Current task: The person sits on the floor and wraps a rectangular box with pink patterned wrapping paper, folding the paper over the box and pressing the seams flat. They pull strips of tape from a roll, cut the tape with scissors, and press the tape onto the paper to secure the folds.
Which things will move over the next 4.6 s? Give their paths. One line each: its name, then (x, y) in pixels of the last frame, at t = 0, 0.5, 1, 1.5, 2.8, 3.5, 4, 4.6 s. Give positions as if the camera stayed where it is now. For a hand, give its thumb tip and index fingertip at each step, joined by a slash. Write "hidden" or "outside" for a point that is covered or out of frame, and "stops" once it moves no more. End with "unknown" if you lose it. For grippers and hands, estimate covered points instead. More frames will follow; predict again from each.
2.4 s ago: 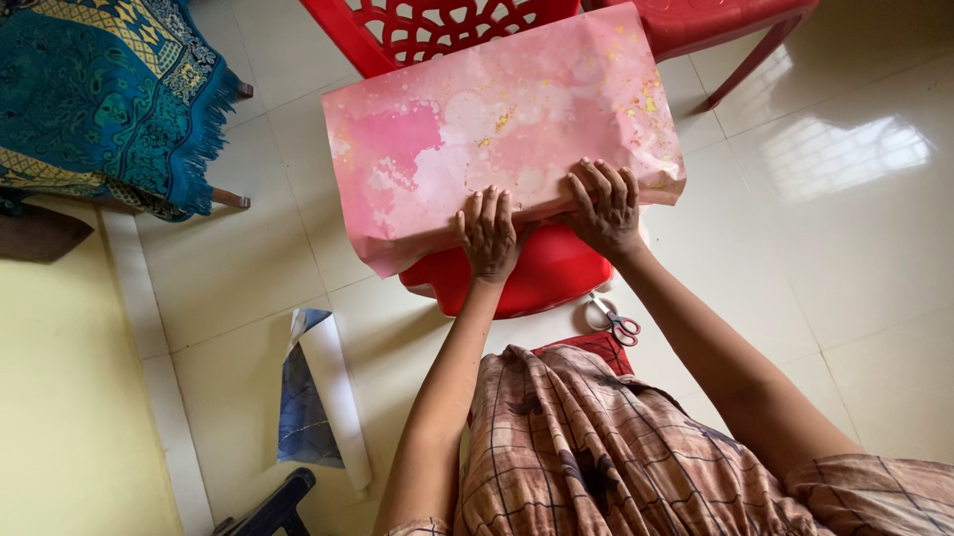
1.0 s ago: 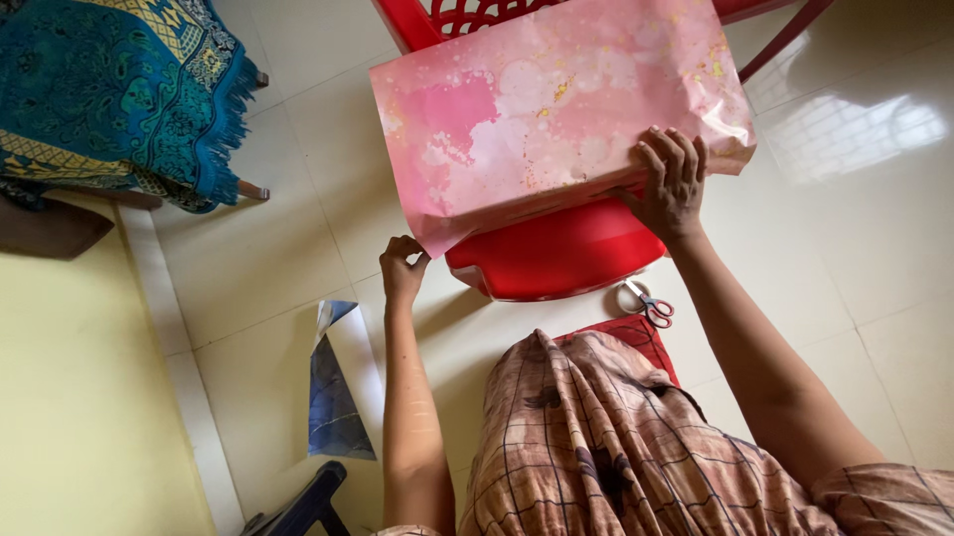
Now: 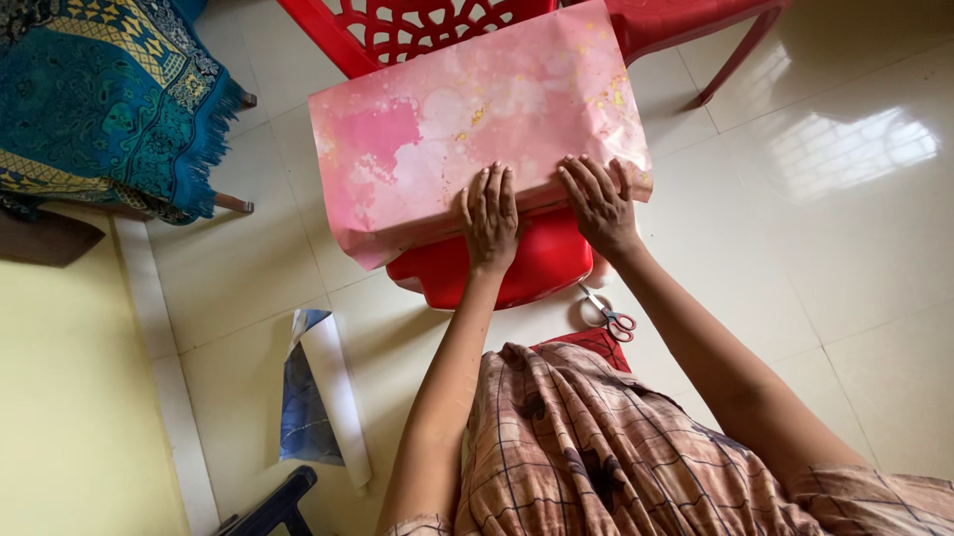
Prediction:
roll of clear tape: (595, 311) (595, 311) (595, 311) (609, 305) (435, 150) (471, 130) (501, 117) (525, 101)
red and black scissors: (611, 319) (611, 319) (611, 319) (617, 302) (532, 132) (572, 109) stops
pink patterned wrapping paper around a box: (477, 130) (486, 122) (482, 135) (509, 108) stops
left hand: (520, 201)/(506, 166) (508, 193)/(513, 171) (540, 201)/(505, 174) (627, 274)/(617, 249) (419, 145)/(411, 120) (431, 121)/(448, 124) (509, 117)/(524, 129) (542, 106)/(563, 86)
right hand: (583, 190)/(564, 164) (568, 192)/(567, 162) (646, 232)/(662, 218) (621, 321)/(625, 315) (481, 166)/(465, 146) (485, 129)/(476, 126) (515, 110)/(493, 62) (521, 127)/(515, 116)

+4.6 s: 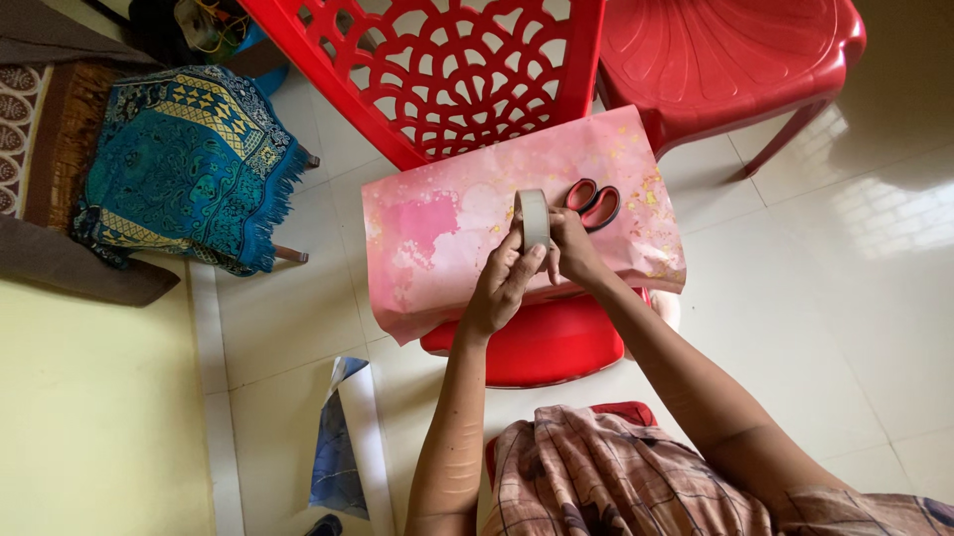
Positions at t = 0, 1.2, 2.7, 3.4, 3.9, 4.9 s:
roll of clear tape: (532, 225) (485, 254) (486, 249) (476, 251) (477, 243) (466, 242)
left hand: (539, 249)/(559, 229) (515, 272)/(527, 263) (510, 278)/(522, 258) (512, 275)/(513, 247) (500, 267)/(514, 245) (500, 271)/(506, 257)
right hand: (531, 240)/(526, 231) (527, 256)/(518, 236) (535, 255)/(525, 242) (516, 268)/(518, 252) (518, 259)/(511, 237) (516, 263)/(514, 249)

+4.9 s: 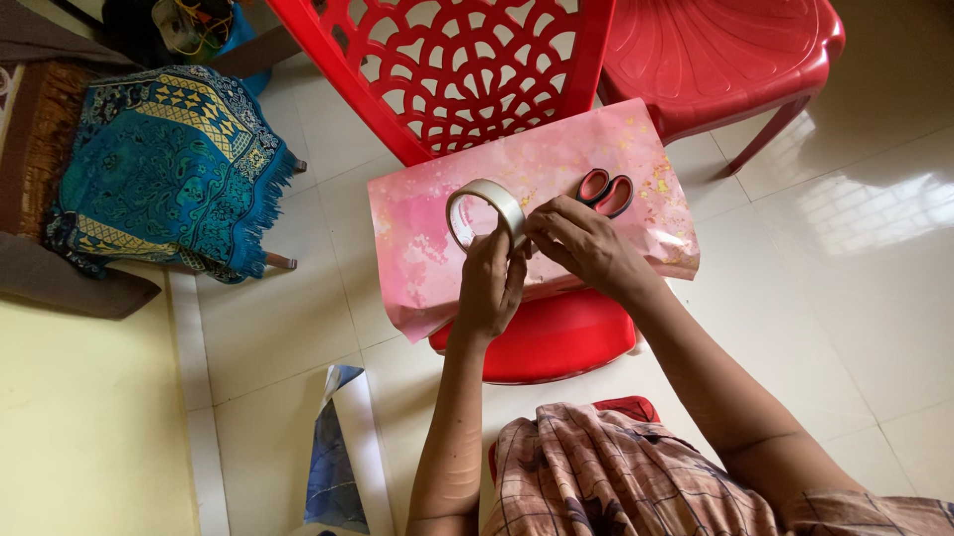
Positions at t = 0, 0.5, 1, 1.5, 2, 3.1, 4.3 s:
roll of clear tape: (486, 217) (479, 216) (481, 216) (493, 223) (468, 226) (464, 222) (480, 232)
left hand: (517, 249)/(524, 234) (511, 243)/(515, 220) (516, 244)/(516, 233) (521, 238)/(521, 243) (458, 236)/(484, 248) (484, 249)/(494, 221) (514, 302)/(499, 274)
right hand: (533, 240)/(532, 226) (532, 242)/(546, 217) (530, 230)/(528, 220) (531, 236)/(531, 225) (558, 267)/(568, 264) (530, 275)/(526, 268) (517, 282)/(504, 230)

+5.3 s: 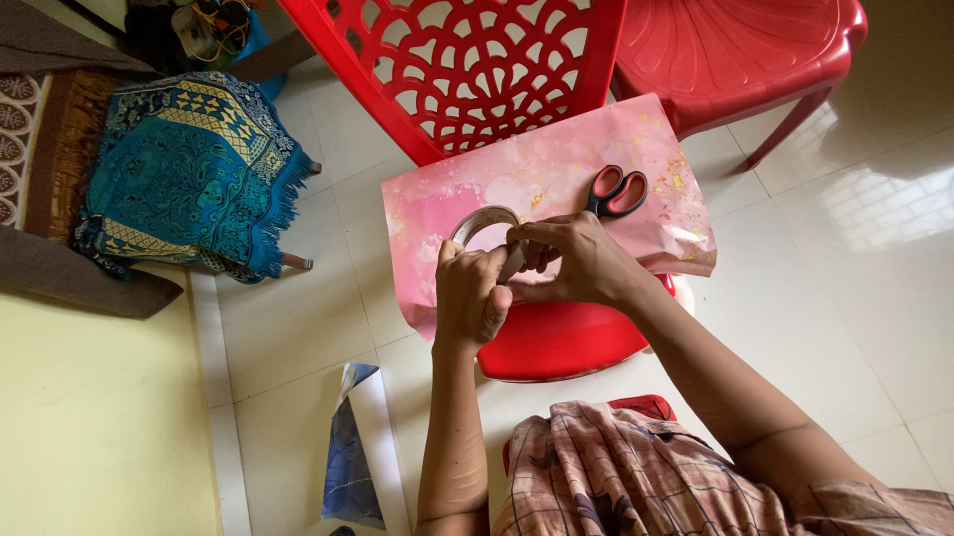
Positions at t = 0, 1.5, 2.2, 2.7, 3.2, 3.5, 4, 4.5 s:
roll of clear tape: (489, 244) (486, 243) (475, 228) (491, 245) (491, 245) (518, 271) (526, 275) (530, 297)
left hand: (511, 298)/(508, 273) (509, 290)/(506, 263) (493, 291)/(503, 237) (533, 273)/(521, 230) (535, 271)/(525, 243) (534, 265)/(518, 239) (540, 260)/(524, 226) (546, 287)/(515, 236)
right hand: (519, 289)/(511, 237) (535, 269)/(502, 228) (522, 248)/(517, 237) (526, 248)/(524, 233) (529, 246)/(525, 235) (539, 239)/(533, 232) (547, 220)/(544, 216) (544, 200)/(545, 207)

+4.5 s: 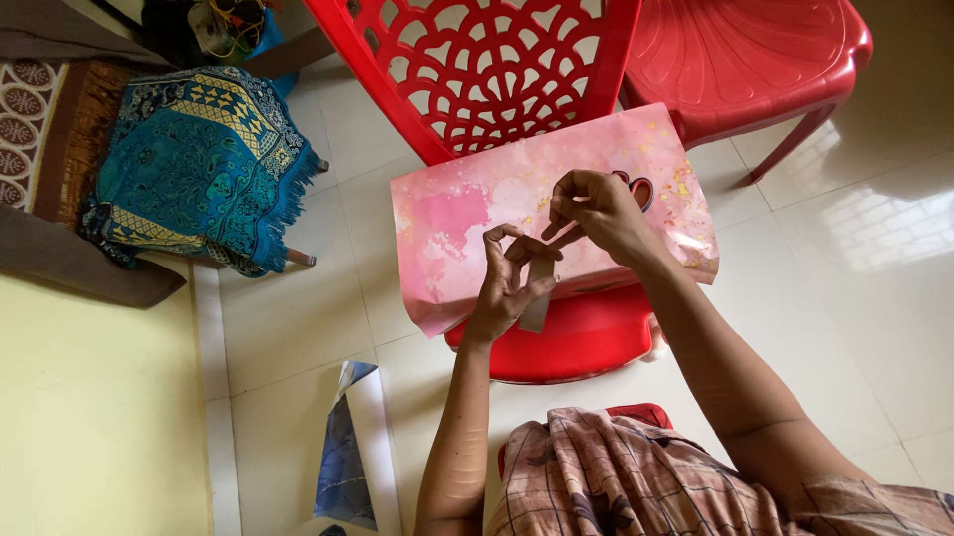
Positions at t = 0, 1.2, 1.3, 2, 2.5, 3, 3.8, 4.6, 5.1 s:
roll of clear tape: (535, 295) (503, 313) (506, 315) (510, 314) (512, 316) (526, 324) (464, 315) (502, 355) (520, 343)
red and black scissors: (626, 199) (587, 219) (588, 222) (589, 235) (626, 268) (615, 276) (575, 329) (533, 340) (533, 340)
cut strip of clear tape: hidden hidden hidden hidden hidden hidden (446, 251) (524, 281) (573, 300)
left hand: (552, 285)/(522, 234) (526, 313)/(512, 223) (523, 311)/(505, 221) (524, 324)/(500, 215) (523, 333)/(504, 219) (537, 349)/(532, 232) (471, 339)/(443, 221) (492, 375)/(523, 261) (480, 305)/(539, 282)
right hand: (552, 199)/(553, 207) (621, 199)/(605, 189) (622, 206)/(597, 193) (621, 231)/(595, 217) (659, 297)/(630, 272) (635, 293)/(607, 274) (586, 349)/(594, 331) (533, 295)/(522, 297) (588, 333)/(578, 332)

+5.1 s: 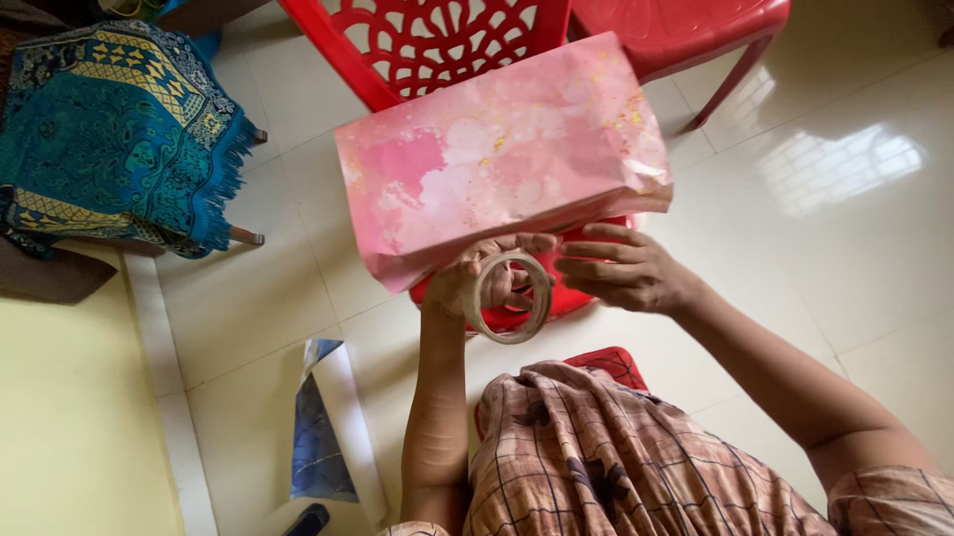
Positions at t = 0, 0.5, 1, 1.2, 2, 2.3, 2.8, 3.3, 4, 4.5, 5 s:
roll of clear tape: (507, 296) (545, 304) (577, 259) stops
pink patterned wrapping paper around a box: (501, 153) (501, 153) (552, 155) (548, 157) (541, 157) (545, 154) (557, 147) (565, 142) (566, 139) (567, 145) (559, 142)
cut strip of clear tape: (559, 246) (658, 244) (647, 238) (624, 239) (591, 232) (591, 225) hidden hidden hidden hidden hidden
left hand: (461, 258)/(522, 230) (573, 309)/(529, 269) (579, 239)/(563, 217) (576, 234)/(561, 193) (550, 212)/(558, 189) (552, 213)/(562, 189) stops
right hand: (577, 280)/(567, 279) (660, 270)/(669, 263) (661, 248)/(666, 243) (634, 245)/(636, 240) (590, 236)/(592, 228) (589, 235)/(595, 221) (590, 227)/(597, 216) (592, 225)/(595, 220) (594, 229)/(595, 220) (592, 230)/(591, 222) (582, 232)/(581, 228)

